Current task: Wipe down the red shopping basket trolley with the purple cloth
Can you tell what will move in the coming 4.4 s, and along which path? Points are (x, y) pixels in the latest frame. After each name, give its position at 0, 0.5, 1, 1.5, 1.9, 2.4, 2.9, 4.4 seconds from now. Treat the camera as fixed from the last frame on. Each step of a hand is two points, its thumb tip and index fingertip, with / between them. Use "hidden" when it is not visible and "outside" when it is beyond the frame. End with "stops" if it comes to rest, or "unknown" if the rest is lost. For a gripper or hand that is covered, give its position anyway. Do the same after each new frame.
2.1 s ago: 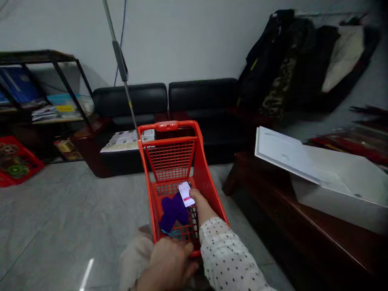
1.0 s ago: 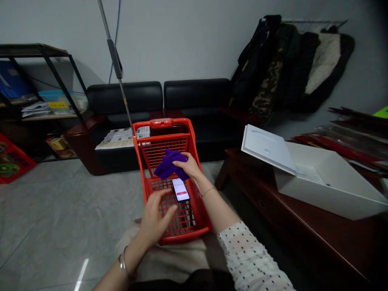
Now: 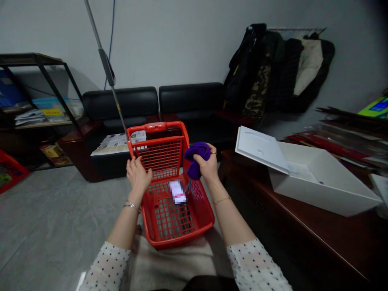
red shopping basket trolley: (169, 185) (167, 185) (166, 190) (166, 192) (165, 194) (163, 193) (161, 189) (163, 167)
purple cloth: (197, 158) (186, 166) (185, 170) (182, 157) (187, 185) (185, 191) (181, 170) (189, 158)
left hand: (149, 169)/(141, 158) (142, 176)/(133, 160) (143, 180)/(135, 164) (143, 183)/(139, 167) (140, 183)/(137, 167) (140, 184)/(137, 167) (138, 180)/(138, 164) (143, 197)/(150, 187)
right hand: (194, 155)/(202, 145) (184, 168)/(187, 158) (187, 173)/(185, 163) (185, 160)/(181, 151) (190, 184)/(182, 172) (189, 188)/(182, 177) (184, 167)/(178, 158) (183, 156)/(185, 147)

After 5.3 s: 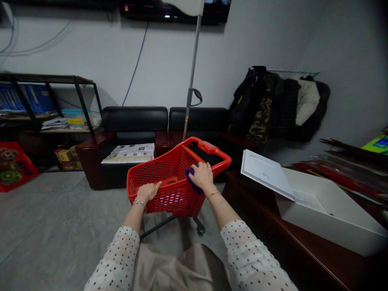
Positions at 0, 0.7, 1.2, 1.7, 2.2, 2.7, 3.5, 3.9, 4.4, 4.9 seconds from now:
purple cloth: (193, 179) (192, 184) (205, 184) (191, 184) (179, 188) (203, 180) (179, 190) (198, 181) (207, 177) (211, 177)
left hand: (161, 182)/(154, 192) (155, 186)/(149, 195) (151, 186)/(147, 192) (155, 188)/(156, 179) (163, 187)/(163, 180) stops
right hand: (189, 171)/(192, 168) (188, 184)/(188, 175) (204, 175)/(205, 167) (185, 181)/(185, 174) (175, 182)/(178, 176) (201, 174)/(201, 167) (178, 183)/(177, 178) (192, 176)/(193, 172) (203, 172)/(205, 168) (209, 170)/(209, 165)

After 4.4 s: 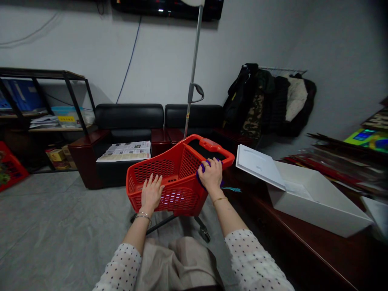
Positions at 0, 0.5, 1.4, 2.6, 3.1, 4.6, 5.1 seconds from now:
purple cloth: (204, 171) (209, 171) (197, 177) (177, 190) (175, 184) (200, 177) (170, 189)
right hand: (201, 167)/(202, 163) (206, 164)/(206, 159) (194, 169)/(192, 166) (173, 180)/(171, 176) (173, 177)/(173, 175) (197, 166)/(195, 164) (165, 181)/(166, 178)

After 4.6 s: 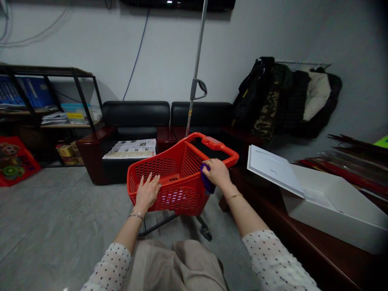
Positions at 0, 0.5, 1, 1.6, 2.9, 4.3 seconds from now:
purple cloth: (207, 178) (174, 190) (207, 176) (219, 171) (212, 174) (222, 170)
right hand: (204, 166)/(202, 164) (169, 180)/(170, 178) (202, 166)/(202, 163) (218, 158)/(217, 156) (210, 163)/(208, 159) (222, 156)/(221, 154)

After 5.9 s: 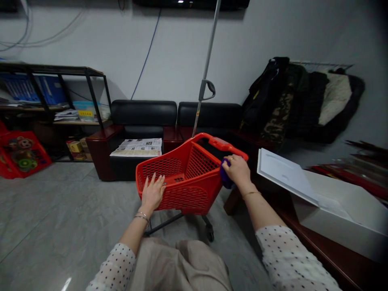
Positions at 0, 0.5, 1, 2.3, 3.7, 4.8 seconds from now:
purple cloth: (226, 174) (180, 193) (216, 177) (226, 173) (201, 182) (219, 176)
right hand: (224, 162)/(222, 159) (177, 182)/(175, 179) (213, 166)/(212, 163) (224, 161)/(222, 158) (198, 171)/(196, 170) (218, 164)/(216, 162)

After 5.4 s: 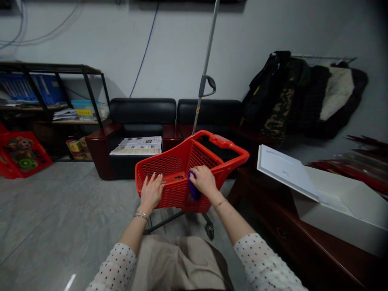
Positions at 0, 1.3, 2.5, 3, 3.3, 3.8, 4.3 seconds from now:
purple cloth: (194, 186) (197, 185) (178, 192) (202, 178) (201, 183) (177, 191) (190, 183)
right hand: (192, 173)/(191, 171) (195, 173)/(192, 170) (177, 181)/(175, 176) (198, 166)/(199, 167) (199, 169)/(198, 168) (176, 180)/(175, 176) (190, 172)/(190, 171)

